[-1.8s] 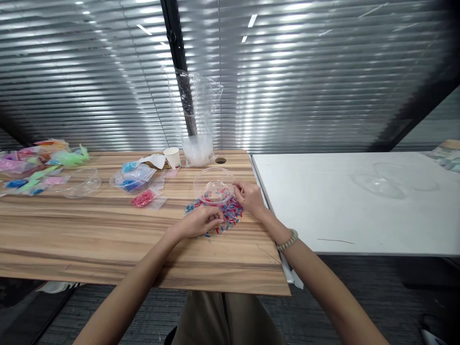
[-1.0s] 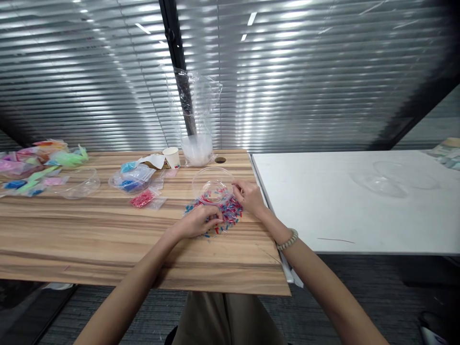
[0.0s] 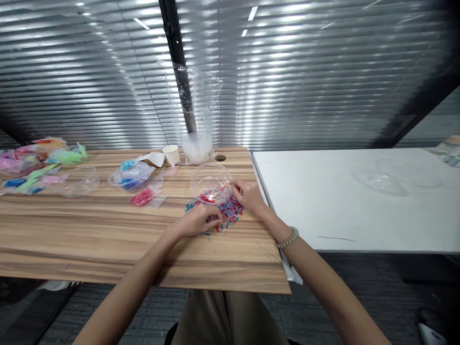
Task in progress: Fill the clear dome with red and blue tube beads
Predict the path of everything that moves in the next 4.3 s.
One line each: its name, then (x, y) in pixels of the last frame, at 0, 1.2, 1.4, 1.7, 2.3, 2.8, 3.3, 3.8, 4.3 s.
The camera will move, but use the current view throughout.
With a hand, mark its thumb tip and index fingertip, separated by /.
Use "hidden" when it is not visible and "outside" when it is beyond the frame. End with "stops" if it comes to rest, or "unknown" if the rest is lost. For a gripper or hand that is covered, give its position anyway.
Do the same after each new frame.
left hand: (222, 222)/(222, 224) (221, 220)/(223, 221) (218, 211)/(222, 213) (210, 199)/(216, 199) (196, 187)/(199, 187) (203, 196)/(205, 195) (203, 194)/(206, 194) (219, 224)/(222, 226) (219, 232)/(220, 230)

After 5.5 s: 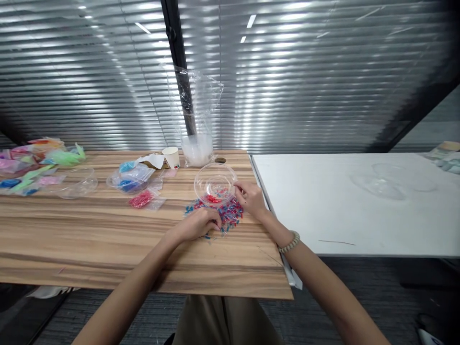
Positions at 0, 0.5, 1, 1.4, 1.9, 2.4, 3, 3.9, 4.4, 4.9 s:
left hand: (215, 226)/(219, 230) (214, 223)/(220, 227) (215, 206)/(217, 203) (206, 194)/(205, 190) (201, 190)/(200, 189) (200, 190)/(197, 189) (199, 191)/(196, 187) (207, 188)/(211, 184) (202, 197)/(212, 186) (208, 196)/(211, 191)
right hand: (237, 189)/(233, 187) (237, 189)/(232, 187) (237, 189)/(231, 187) (235, 190)/(231, 189) (235, 190)/(231, 189) (233, 190)/(229, 189) (232, 192)/(227, 190) (232, 192)/(227, 190) (229, 196)/(223, 194) (230, 196)/(223, 193)

